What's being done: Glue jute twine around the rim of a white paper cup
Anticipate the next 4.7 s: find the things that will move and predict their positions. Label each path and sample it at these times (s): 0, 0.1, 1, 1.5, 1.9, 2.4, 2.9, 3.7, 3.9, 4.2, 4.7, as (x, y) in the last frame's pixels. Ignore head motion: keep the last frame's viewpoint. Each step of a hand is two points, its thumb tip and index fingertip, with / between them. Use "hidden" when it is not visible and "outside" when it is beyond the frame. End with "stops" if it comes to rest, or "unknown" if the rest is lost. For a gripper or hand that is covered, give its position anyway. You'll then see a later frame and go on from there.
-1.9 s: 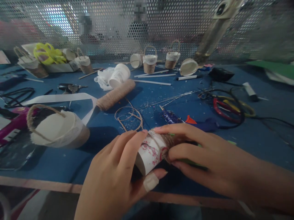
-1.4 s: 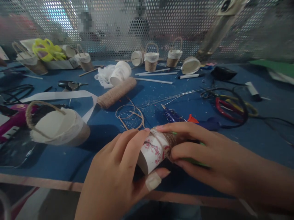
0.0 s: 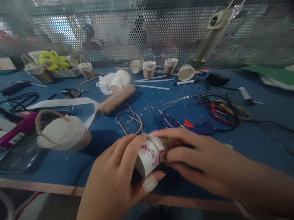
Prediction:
piece of jute twine: (161, 145) (161, 145) (161, 145) (161, 145) (162, 146) (161, 146) (160, 153) (159, 156) stops
right hand: (175, 157)/(166, 165) (175, 156)/(166, 165) (176, 158)/(165, 165) (175, 155)/(171, 166) (169, 157)/(169, 166) (174, 153)/(164, 152) (179, 176)/(175, 173) (177, 183)/(177, 179) (183, 186)/(178, 179) (178, 186)/(175, 178) (177, 186)/(173, 178)

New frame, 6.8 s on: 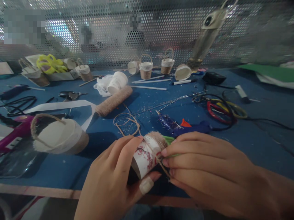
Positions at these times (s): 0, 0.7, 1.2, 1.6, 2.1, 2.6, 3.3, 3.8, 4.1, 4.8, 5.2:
right hand: (166, 186)/(177, 183) (167, 185)/(173, 181) (166, 191)/(173, 182) (169, 191)/(173, 182) (166, 188)/(173, 183) (166, 183)/(169, 181) (167, 179)/(171, 181) (173, 174)/(172, 183) (171, 177)/(172, 182) (171, 179)/(168, 181) (171, 179)/(169, 182)

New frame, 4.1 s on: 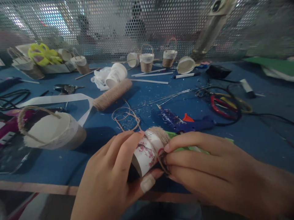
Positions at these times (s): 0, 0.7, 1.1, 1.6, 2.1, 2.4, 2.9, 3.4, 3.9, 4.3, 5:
right hand: (174, 174)/(174, 179) (174, 177)/(169, 178) (174, 176)/(170, 179) (173, 182)/(165, 177) (173, 181)/(167, 176) (179, 182)/(169, 177) (169, 182)/(169, 175) (163, 185)/(168, 176) (163, 184)/(168, 175) (170, 180)/(167, 174) (170, 180)/(167, 174)

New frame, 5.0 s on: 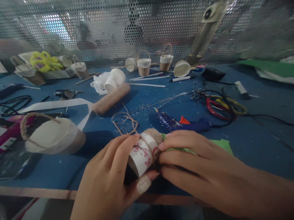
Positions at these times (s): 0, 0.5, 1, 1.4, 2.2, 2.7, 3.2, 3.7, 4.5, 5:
right hand: (165, 181)/(164, 176) (164, 178)/(163, 176) (159, 183)/(166, 178) (164, 176)/(164, 174) (160, 185)/(168, 179) (159, 185)/(168, 179) (160, 183)/(168, 178) (161, 186)/(168, 180) (172, 177)/(163, 172) (170, 172)/(163, 170)

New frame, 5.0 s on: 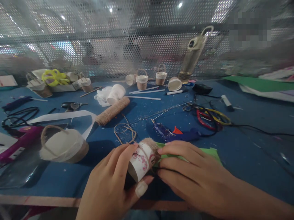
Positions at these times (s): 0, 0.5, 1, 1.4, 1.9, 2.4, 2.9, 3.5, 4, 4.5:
white paper cup with pink blossom print: (142, 161) (142, 161) (143, 161) (142, 161) (142, 159) (141, 159) (140, 158) (137, 158) stops
piece of jute twine: (148, 159) (148, 159) (149, 163) (153, 163) (150, 136) (150, 142) (145, 133) (131, 144) (130, 144) (129, 141)
blue hot glue gun: (172, 136) (172, 136) (172, 136) (172, 136) (172, 136) (172, 136) (172, 136) (172, 137) (179, 133) (207, 151)
left hand: (150, 173)/(137, 148) (151, 175)/(137, 149) (150, 174)/(137, 149) (151, 174)/(137, 149) (149, 173)/(135, 148) (146, 170)/(135, 148) (140, 167)/(140, 154) (141, 165)/(136, 148) (142, 162)/(133, 147) (144, 164)/(133, 146)
right hand: (165, 177)/(159, 177) (169, 182)/(163, 182) (173, 196)/(162, 193) (167, 188)/(162, 186) (163, 132)/(161, 136) (161, 145)/(159, 148) (165, 152)/(157, 152) (184, 139)/(170, 131) (186, 135)/(174, 131) (185, 146)/(194, 151)

